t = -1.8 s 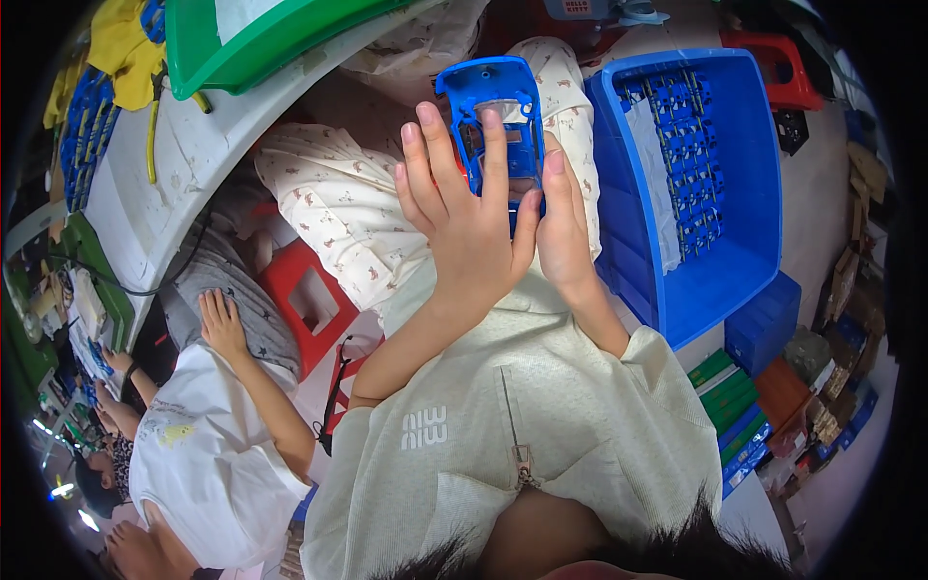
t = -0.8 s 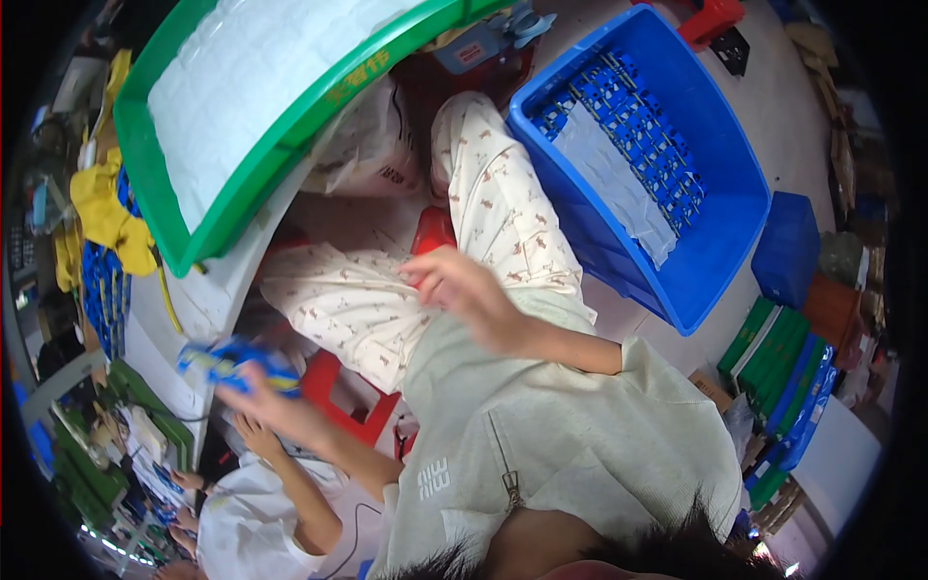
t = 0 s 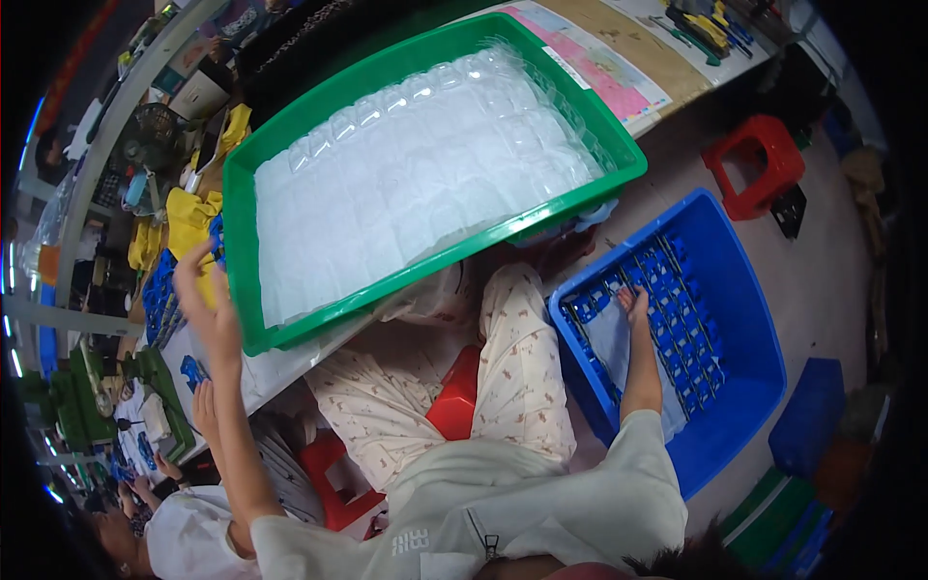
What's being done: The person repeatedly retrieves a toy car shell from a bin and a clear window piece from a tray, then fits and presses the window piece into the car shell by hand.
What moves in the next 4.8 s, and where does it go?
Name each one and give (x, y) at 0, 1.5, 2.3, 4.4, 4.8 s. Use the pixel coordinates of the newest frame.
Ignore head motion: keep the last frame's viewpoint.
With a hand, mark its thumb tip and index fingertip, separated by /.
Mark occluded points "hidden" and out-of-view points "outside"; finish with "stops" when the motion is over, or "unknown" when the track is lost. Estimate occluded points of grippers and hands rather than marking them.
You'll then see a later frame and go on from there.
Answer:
blue toy car shell: (622, 286) (554, 356) (537, 362) (478, 391) (461, 404)
clear plastic window piece: hidden (471, 389) (278, 378) (452, 416) (438, 426)
left hand: (215, 267)/(208, 247) (466, 419)/(453, 423) (299, 403)/(297, 395) (456, 452)/(451, 419) (431, 404)/(430, 394)
right hand: (634, 281)/(625, 283) (585, 370)/(529, 326) (545, 382)/(497, 347) (476, 411)/(461, 378) (447, 437)/(439, 396)

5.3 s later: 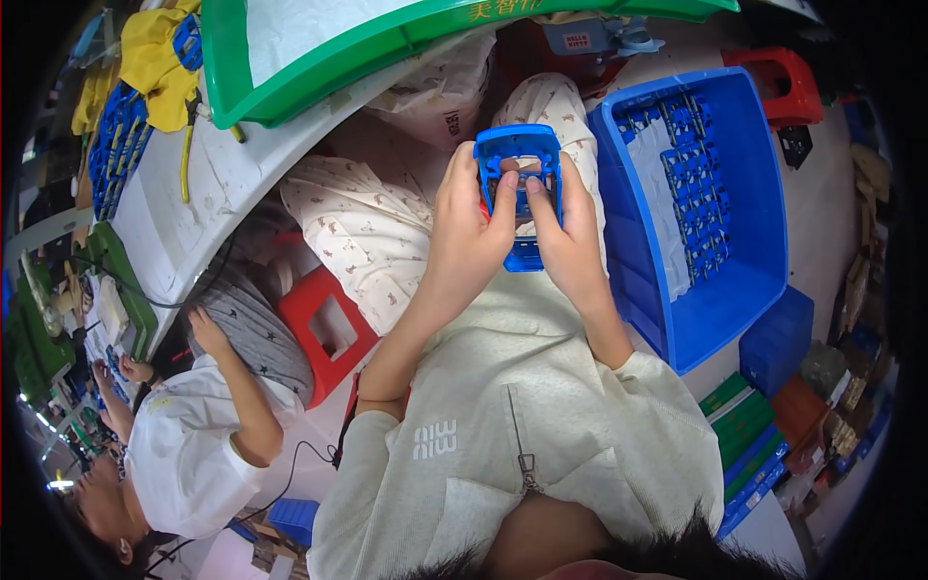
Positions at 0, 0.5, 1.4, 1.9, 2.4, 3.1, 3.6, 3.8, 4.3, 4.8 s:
blue toy car shell: (519, 191) (520, 193) (462, 198) (150, 252) (160, 211) hidden hidden hidden hidden hidden
blue toy car shell: hidden hidden hidden hidden (664, 175) (665, 175) (680, 159) (662, 140) (673, 180) (644, 208)
clear plastic window piece: (521, 196) (520, 196) (472, 199) hidden hidden hidden hidden hidden hidden hidden
clear plastic window piece: hidden hidden hidden hidden hidden hidden outside outside (595, 18) (525, 137)
left hand: (512, 176)/(501, 162) (510, 175)/(500, 170) (462, 173)/(455, 174) (138, 240)/(143, 241) (93, 172)/(86, 162) outside outside outside outside (487, 152)/(489, 135)
right hand: (530, 177)/(532, 180) (530, 177)/(532, 177) (488, 215)/(489, 192) (653, 144)/(639, 128) (664, 180)/(656, 183) (683, 181)/(667, 186) (702, 164)/(680, 147) (690, 146)/(661, 123) (717, 210)/(649, 121) (692, 240)/(610, 130)

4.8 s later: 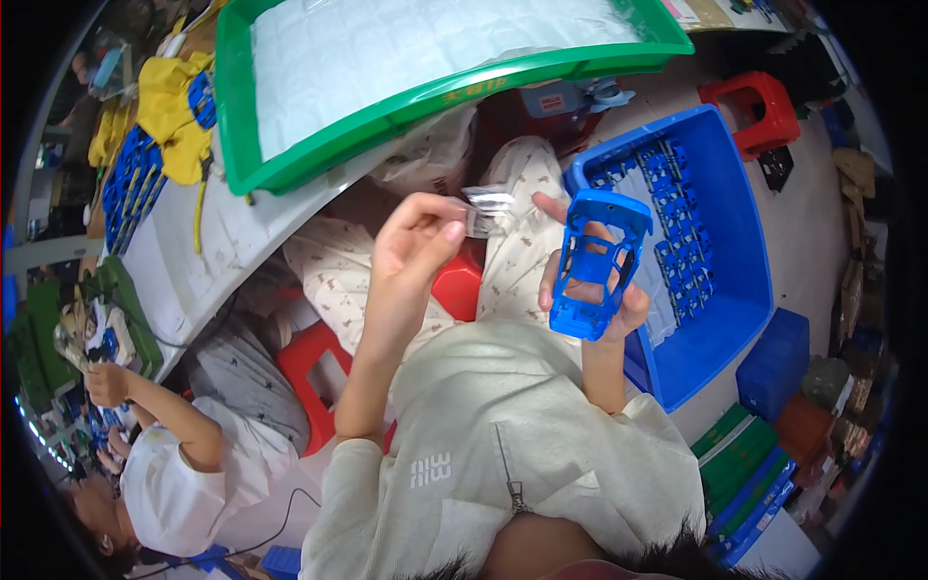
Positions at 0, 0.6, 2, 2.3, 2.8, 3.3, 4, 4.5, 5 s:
blue toy car shell: (596, 264) (546, 271) (522, 261) (520, 261) (503, 268) (499, 282) (494, 255) (491, 249) (481, 244)
clear plastic window piece: (489, 212) (325, 233) (520, 282) (519, 280) (506, 278) (505, 286) (496, 258) (493, 253) (484, 245)
left hand: (457, 227)/(460, 211) (340, 263)/(343, 254) (486, 336)/(499, 323) (487, 341)/(502, 327) (509, 339)/(515, 309) (491, 269)/(466, 257) (488, 240)/(476, 232) (484, 234)/(472, 227) (473, 227)/(459, 224)
right hand: (640, 288)/(567, 196) (588, 284)/(523, 229) (560, 250)/(512, 222) (558, 251)/(508, 223) (538, 268)/(499, 242) (536, 274)/(499, 237) (503, 243)/(493, 240) (502, 238)/(491, 228) (495, 259)/(485, 243)

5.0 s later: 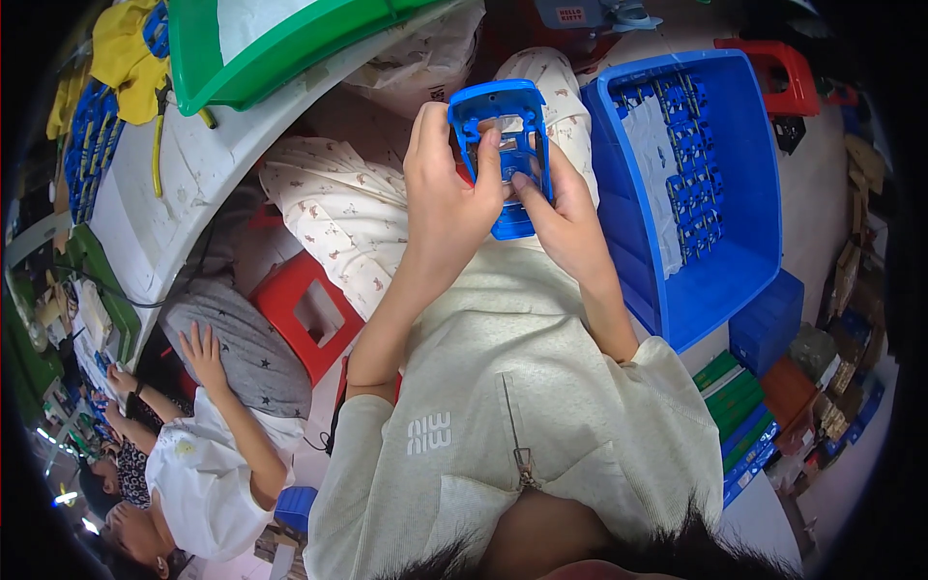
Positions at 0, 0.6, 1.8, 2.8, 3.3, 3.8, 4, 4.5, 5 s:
blue toy car shell: (502, 155) (497, 157) (151, 251) hidden hidden hidden hidden hidden hidden
blue toy car shell: hidden hidden hidden (666, 203) (710, 210) (660, 225) (653, 212) (675, 145) (642, 178)
clear plastic window piece: hidden hidden hidden hidden hidden outside outside outside (483, 110)
left hand: (494, 133)/(475, 129) (503, 171)/(496, 151) (154, 229)/(149, 241) outside outside outside outside (506, 61)/(534, 33) (474, 156)/(461, 142)
right hand: (517, 174)/(506, 154) (515, 176)/(506, 155) (629, 158)/(623, 137) (680, 210)/(674, 215) (734, 221)/(711, 199) (691, 236)/(659, 206) (685, 223)/(655, 194) (731, 178)/(631, 66) (709, 201)/(579, 91)

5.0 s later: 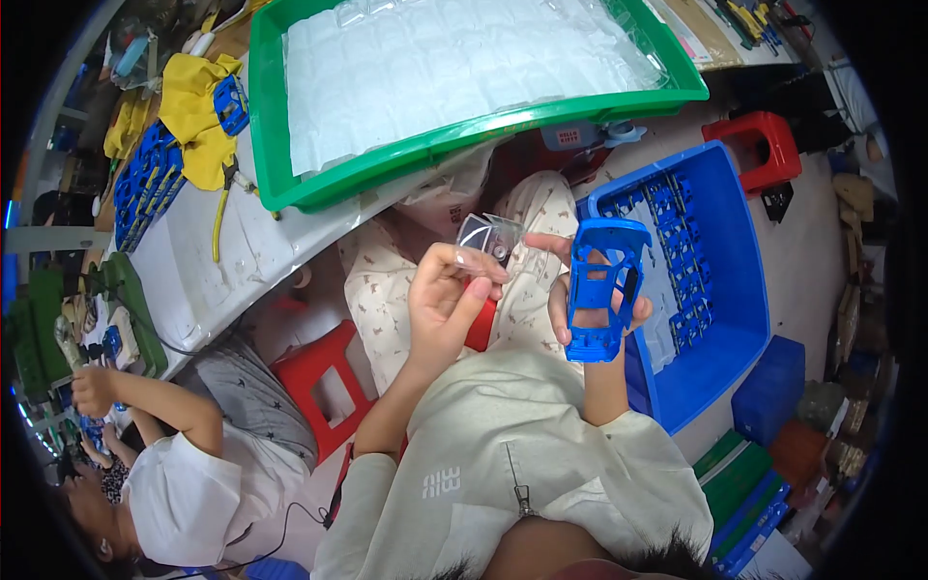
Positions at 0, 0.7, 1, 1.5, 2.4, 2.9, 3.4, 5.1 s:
blue toy car shell: (600, 290) (551, 301) (549, 304) (549, 306) (534, 277) (529, 277) (517, 294) (498, 279)
clear plastic window piece: (490, 246) (448, 276) (445, 274) (448, 275) (528, 292) (528, 285) (518, 297) (497, 285)
left hand: (482, 280)/(474, 270) (424, 277)/(433, 270) (415, 268)/(425, 272) (400, 261)/(424, 273) (512, 344)/(515, 339) (540, 339)/(527, 301) (499, 273)/(475, 256) (490, 264)/(480, 255)
right hand: (652, 299)/(558, 229) (574, 325)/(516, 258) (569, 335)/(510, 266) (566, 333)/(509, 264) (560, 253)/(502, 240) (553, 259)/(506, 244) (545, 275)/(495, 251) (506, 271)/(509, 265)

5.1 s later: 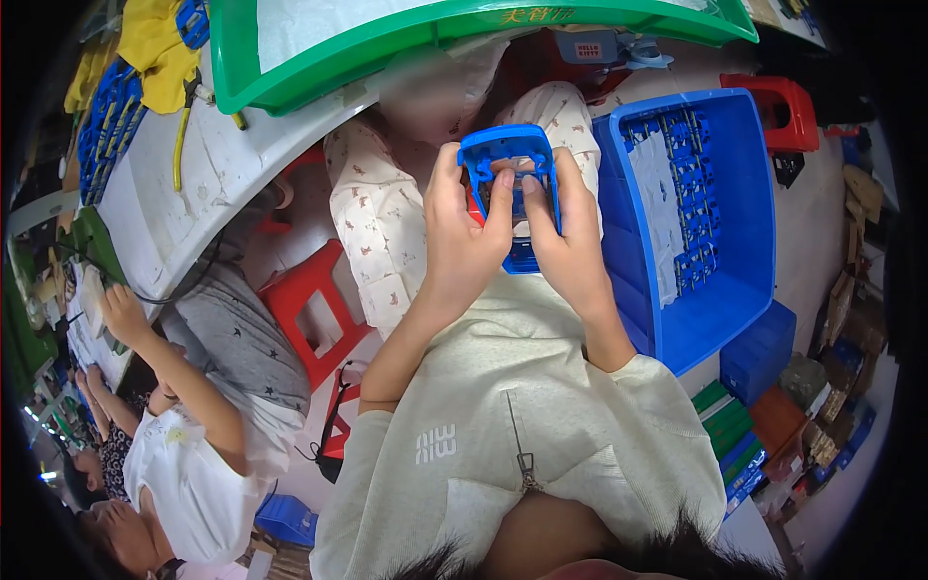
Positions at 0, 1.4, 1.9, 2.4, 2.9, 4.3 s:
blue toy car shell: (512, 193) (469, 195) (133, 233) (150, 216) stops
clear plastic window piece: (516, 199) (477, 195) hidden hidden hidden hidden
left hand: (508, 173)/(496, 161) (516, 222)/(461, 173) (134, 218)/(117, 234) unknown
right hand: (527, 183)/(531, 176) (496, 210)/(491, 184) (415, 282)/(400, 245) (497, 237)/(492, 215) (654, 218)/(653, 211) (715, 255)/(707, 248)

